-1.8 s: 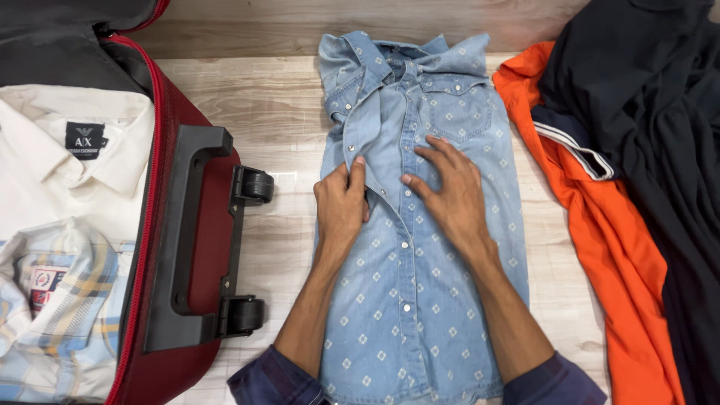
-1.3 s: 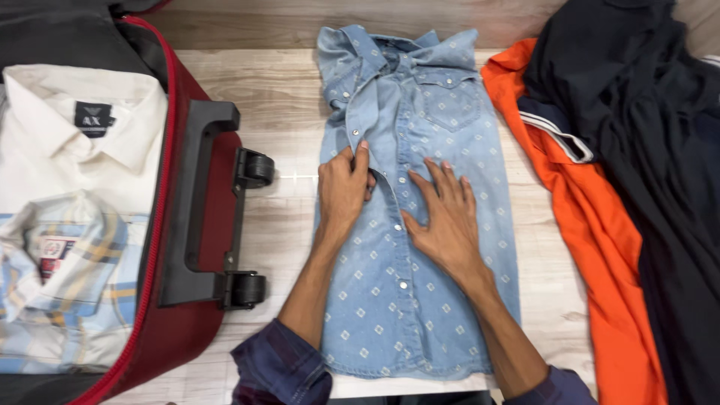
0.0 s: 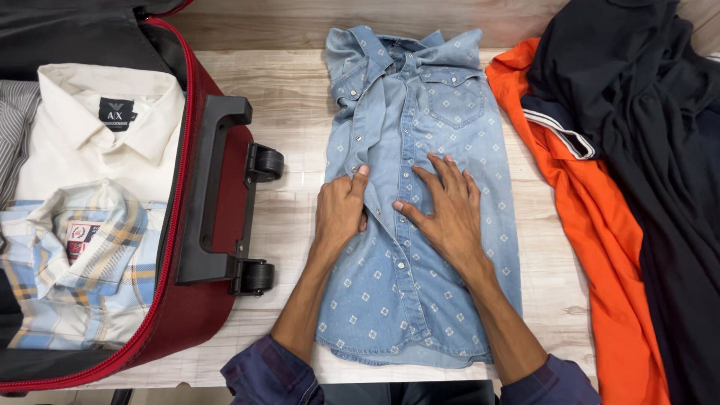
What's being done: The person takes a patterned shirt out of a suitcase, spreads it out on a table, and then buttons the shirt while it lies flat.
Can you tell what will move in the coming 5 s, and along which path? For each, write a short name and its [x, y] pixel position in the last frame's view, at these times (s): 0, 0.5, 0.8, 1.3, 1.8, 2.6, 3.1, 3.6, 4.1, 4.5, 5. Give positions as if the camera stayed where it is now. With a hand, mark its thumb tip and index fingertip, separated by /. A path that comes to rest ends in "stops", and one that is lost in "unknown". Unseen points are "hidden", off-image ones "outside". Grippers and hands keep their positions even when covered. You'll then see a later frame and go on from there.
light blue patterned denim shirt: [416, 202] [416, 204] [416, 205] [419, 206] [416, 203] [416, 204] [419, 210] [435, 234] [437, 240] [444, 226] [460, 228]
left hand: [365, 166]/[362, 212] [385, 184]/[374, 199] [422, 234]/[390, 247] [396, 239]/[381, 263] [385, 234]/[379, 256] [378, 229]/[372, 257] [418, 281]/[406, 282] [440, 304]/[436, 313] [390, 242]/[378, 206] [330, 257]/[351, 215] [324, 237]/[314, 236]
right hand: [394, 208]/[416, 171] [401, 201]/[419, 171] [403, 202]/[419, 172] [411, 198]/[423, 172] [393, 246]/[413, 197] [404, 236]/[411, 204] [468, 237]/[455, 243] [512, 293]/[505, 277] [478, 225]/[490, 188] [470, 147]/[479, 142] [516, 145]/[526, 143]

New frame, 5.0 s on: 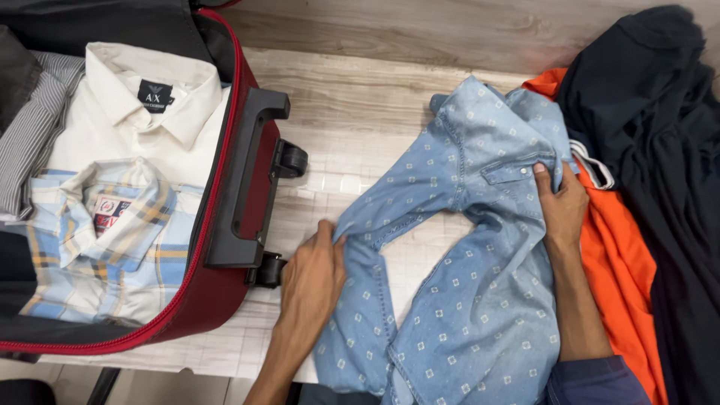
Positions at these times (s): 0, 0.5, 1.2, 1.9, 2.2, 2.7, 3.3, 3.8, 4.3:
light blue patterned denim shirt: [478, 242] [454, 222] [461, 234] [446, 218] [449, 215] [446, 215] [448, 208] [443, 205] [445, 201]
left hand: [345, 236]/[334, 234] [440, 99]/[437, 60] [435, 129]/[439, 102] [435, 173]/[444, 174] [437, 178]/[437, 175] [420, 162]/[421, 164] [433, 178]/[429, 150] [419, 172]/[421, 150] [415, 163]/[418, 147]
right hand: [538, 167]/[546, 167] [487, 165]/[501, 156] [469, 202]/[447, 173] [501, 162]/[486, 159] [500, 152]/[503, 141] [424, 193]/[437, 163] [458, 173]/[452, 165] [446, 177]/[448, 165] [445, 177]/[449, 166]

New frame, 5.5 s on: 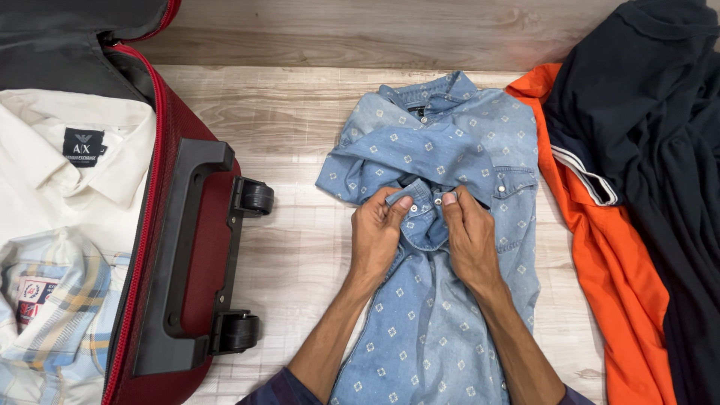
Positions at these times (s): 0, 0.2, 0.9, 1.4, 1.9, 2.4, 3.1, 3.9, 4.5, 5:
light blue patterned denim shirt: [430, 242] [431, 241] [444, 267] [458, 264] [428, 265] [431, 257] [443, 263] [428, 276] [433, 258] [458, 258]
left hand: [410, 197]/[415, 202] [413, 197]/[417, 199] [355, 188]/[338, 164] [394, 220]/[414, 186] [426, 221]/[417, 205] [423, 225]/[421, 215] [409, 218]/[416, 200] [425, 217]/[432, 220] [388, 190]/[406, 201] [494, 308]/[520, 290]
right hand: [449, 194]/[452, 216] [448, 194]/[451, 218] [550, 195]/[525, 185] [540, 191]/[549, 172] [453, 230]/[435, 220] [526, 217]/[519, 200] [591, 237]/[580, 235] [445, 195]/[457, 113] [494, 240]/[517, 220] [660, 228]/[657, 216]

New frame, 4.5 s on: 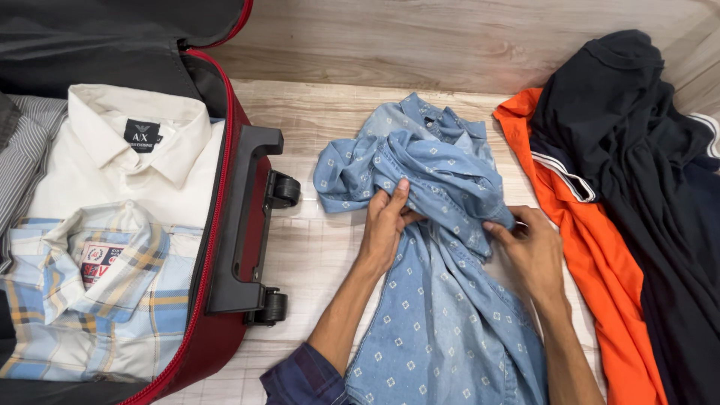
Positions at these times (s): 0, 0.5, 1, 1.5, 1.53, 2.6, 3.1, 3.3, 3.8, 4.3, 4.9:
light blue patterned denim shirt: [439, 242] [464, 230] [442, 233] [436, 219] [435, 217] [441, 215] [440, 213] [439, 213] [441, 216] [441, 217] [436, 213]
left hand: [403, 180]/[416, 193] [493, 275]/[513, 261] [403, 178]/[387, 146] [415, 184]/[387, 155] [413, 182]/[386, 156] [423, 194]/[400, 151] [420, 183]/[407, 153] [408, 181]/[406, 165] [453, 219]/[456, 183] [443, 210]/[446, 194] [430, 189]/[428, 183]
right hand: [489, 227]/[507, 211] [612, 189]/[610, 182] [459, 191]/[459, 176] [449, 193]/[462, 170] [446, 195]/[459, 168] [458, 186]/[461, 169] [445, 193]/[454, 162] [443, 195]/[459, 173] [443, 205]/[459, 185] [448, 203]/[451, 185] [440, 205]/[442, 192]

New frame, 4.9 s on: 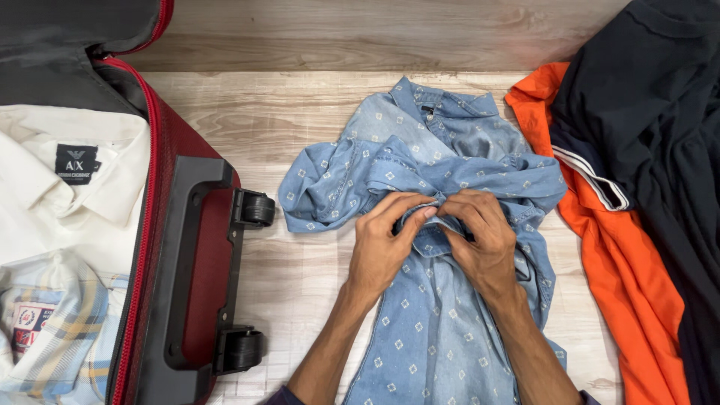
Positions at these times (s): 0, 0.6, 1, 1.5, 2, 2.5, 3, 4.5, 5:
light blue patterned denim shirt: [436, 236] [437, 237] [438, 238] [438, 248] [445, 269] [446, 286] [444, 290] [441, 273] [445, 271]
left hand: [429, 208]/[426, 198] [411, 198]/[413, 205] [390, 191]/[397, 193] [369, 197]/[368, 200] [430, 226]/[445, 231] [425, 229]/[392, 172] [407, 226]/[381, 166] [403, 221]/[385, 165] [427, 227]/[414, 175]
right hand: [442, 222]/[445, 209] [456, 228]/[440, 218] [469, 203]/[479, 196] [520, 184]/[530, 183] [532, 193]/[546, 184] [486, 256]/[455, 238] [433, 245]/[444, 208] [441, 249]/[436, 232] [441, 245]/[465, 201]

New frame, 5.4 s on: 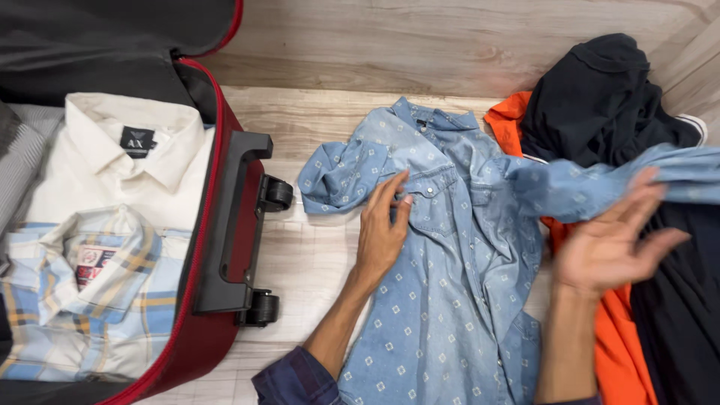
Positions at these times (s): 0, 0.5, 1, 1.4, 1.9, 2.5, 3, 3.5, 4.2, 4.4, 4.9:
light blue patterned denim shirt: [448, 236] [449, 239] [448, 238] [442, 237] [437, 248] [430, 254] [427, 261] [422, 264] [422, 265] [425, 266] [441, 262]
left hand: [410, 200]/[410, 173] [372, 203]/[377, 191] [417, 214]/[406, 186] [394, 212]/[391, 196] [344, 193]/[335, 163] [385, 198]/[371, 178] [388, 208]/[382, 188] [361, 181]/[362, 182] [321, 178]/[339, 181] [313, 179]/[330, 185] [363, 179]/[365, 175]
right hand: [683, 229]/[660, 175] [559, 192]/[592, 166] [547, 197]/[559, 169] [450, 212]/[458, 195] [460, 262]/[448, 262] [435, 222]/[430, 214] [437, 230]/[447, 233] [442, 225]/[460, 233] [450, 227]/[475, 229] [464, 223]/[476, 225] [537, 195]/[532, 198]

